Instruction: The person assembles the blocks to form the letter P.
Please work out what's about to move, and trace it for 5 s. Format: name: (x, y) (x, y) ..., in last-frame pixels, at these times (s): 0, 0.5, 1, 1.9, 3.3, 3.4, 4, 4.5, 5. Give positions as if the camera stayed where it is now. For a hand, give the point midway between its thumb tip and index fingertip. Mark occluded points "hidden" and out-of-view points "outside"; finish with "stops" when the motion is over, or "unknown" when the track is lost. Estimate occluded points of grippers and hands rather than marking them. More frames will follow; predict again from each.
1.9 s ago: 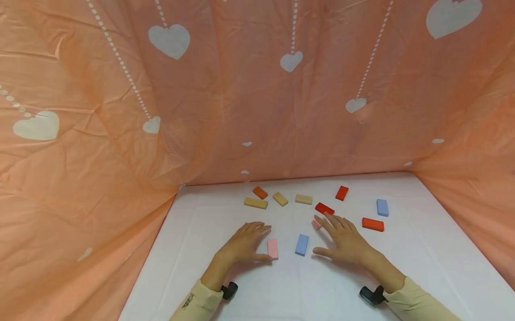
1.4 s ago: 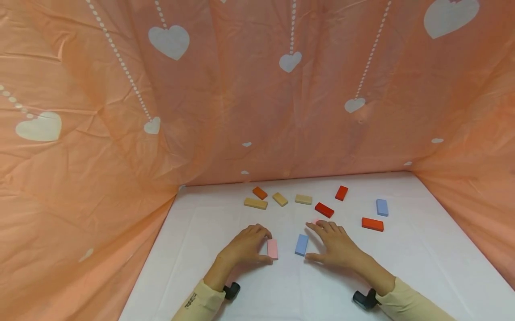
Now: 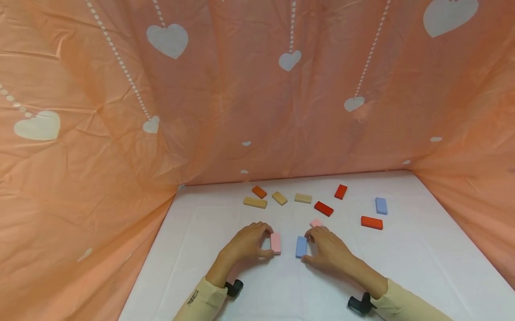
pink rectangular block: (276, 243) (284, 242) (289, 243) (293, 248) (294, 251) stops
light blue block: (301, 247) (299, 262) (298, 271) stops
left hand: (270, 246) (278, 244) (283, 245) (287, 250) (287, 251) (287, 248) (278, 215) (276, 202) (276, 200)
right hand: (300, 251) (300, 264) (298, 273) (296, 277) (295, 272) (294, 269) stops

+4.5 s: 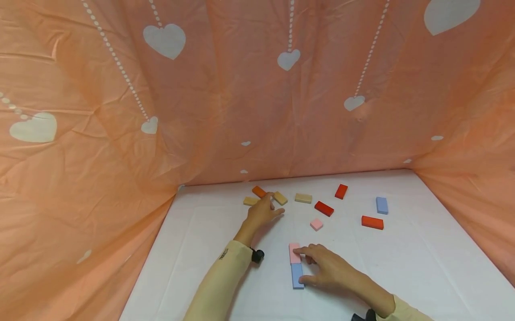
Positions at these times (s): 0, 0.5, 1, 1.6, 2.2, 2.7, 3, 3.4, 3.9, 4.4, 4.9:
short tan wooden block: (280, 198) (280, 198) (280, 197) (280, 201) (286, 213) (290, 226) (292, 231) (293, 233) stops
left hand: (276, 202) (276, 200) (275, 200) (275, 203) (280, 216) (284, 228) (285, 233) (286, 235) (287, 236) (288, 238) (283, 224)
right hand: (293, 268) (292, 269) (292, 269) (292, 268) (292, 268) (292, 269) (293, 269) (293, 269) (293, 269) (294, 258) (294, 258)

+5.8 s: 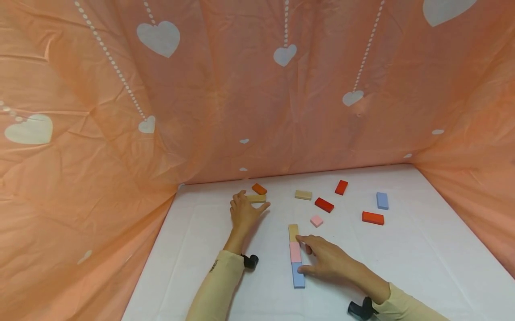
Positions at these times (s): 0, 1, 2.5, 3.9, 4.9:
long tan wooden block: (255, 199) (256, 198) (256, 202) (290, 213) (290, 214)
left hand: (254, 198) (252, 197) (252, 202) (287, 214) (288, 215)

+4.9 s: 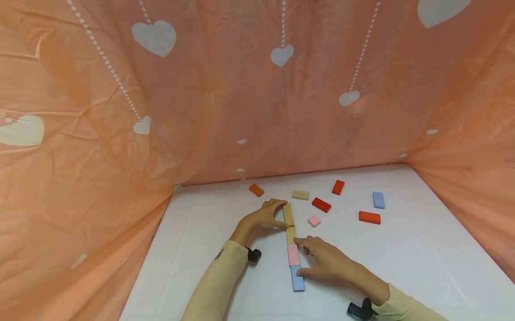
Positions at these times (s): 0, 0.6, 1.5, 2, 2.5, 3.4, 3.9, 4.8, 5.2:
orange block: (257, 190) (257, 190) (257, 190) (257, 190) (256, 190) (255, 189) (266, 193) (284, 197) (285, 197)
left hand: (286, 216) (286, 216) (263, 191) (253, 189) (253, 191) (252, 191) (262, 194) (279, 197) (281, 198)

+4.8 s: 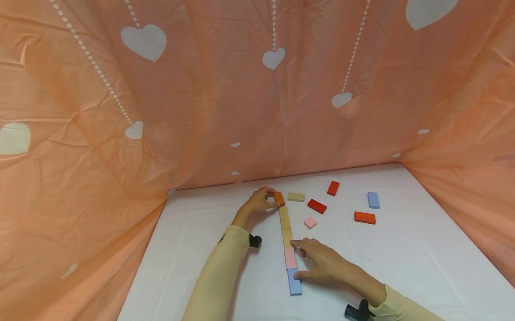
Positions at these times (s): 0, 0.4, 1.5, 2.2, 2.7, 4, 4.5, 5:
left hand: (275, 200) (277, 200) (278, 201) (275, 201) (277, 211) (285, 244) stops
right hand: (289, 261) (288, 261) (289, 261) (289, 254) (297, 223) (295, 198) stops

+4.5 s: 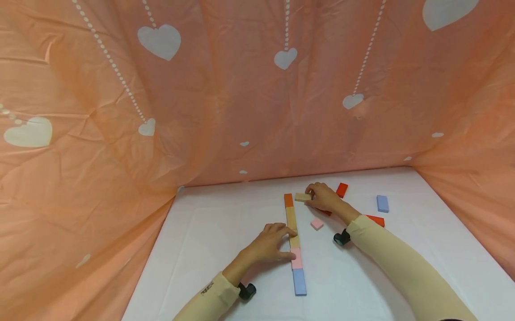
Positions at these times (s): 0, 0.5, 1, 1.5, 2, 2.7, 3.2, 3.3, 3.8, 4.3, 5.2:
red block: (327, 212) (327, 212) (327, 212) (327, 212) (327, 212) (327, 212) (327, 212) (327, 212) (325, 208) (324, 202) (319, 193)
right hand: (303, 199) (303, 197) (300, 195) (299, 196) (299, 196) (311, 198) (322, 205) (323, 207) (323, 211) (324, 205) (318, 194)

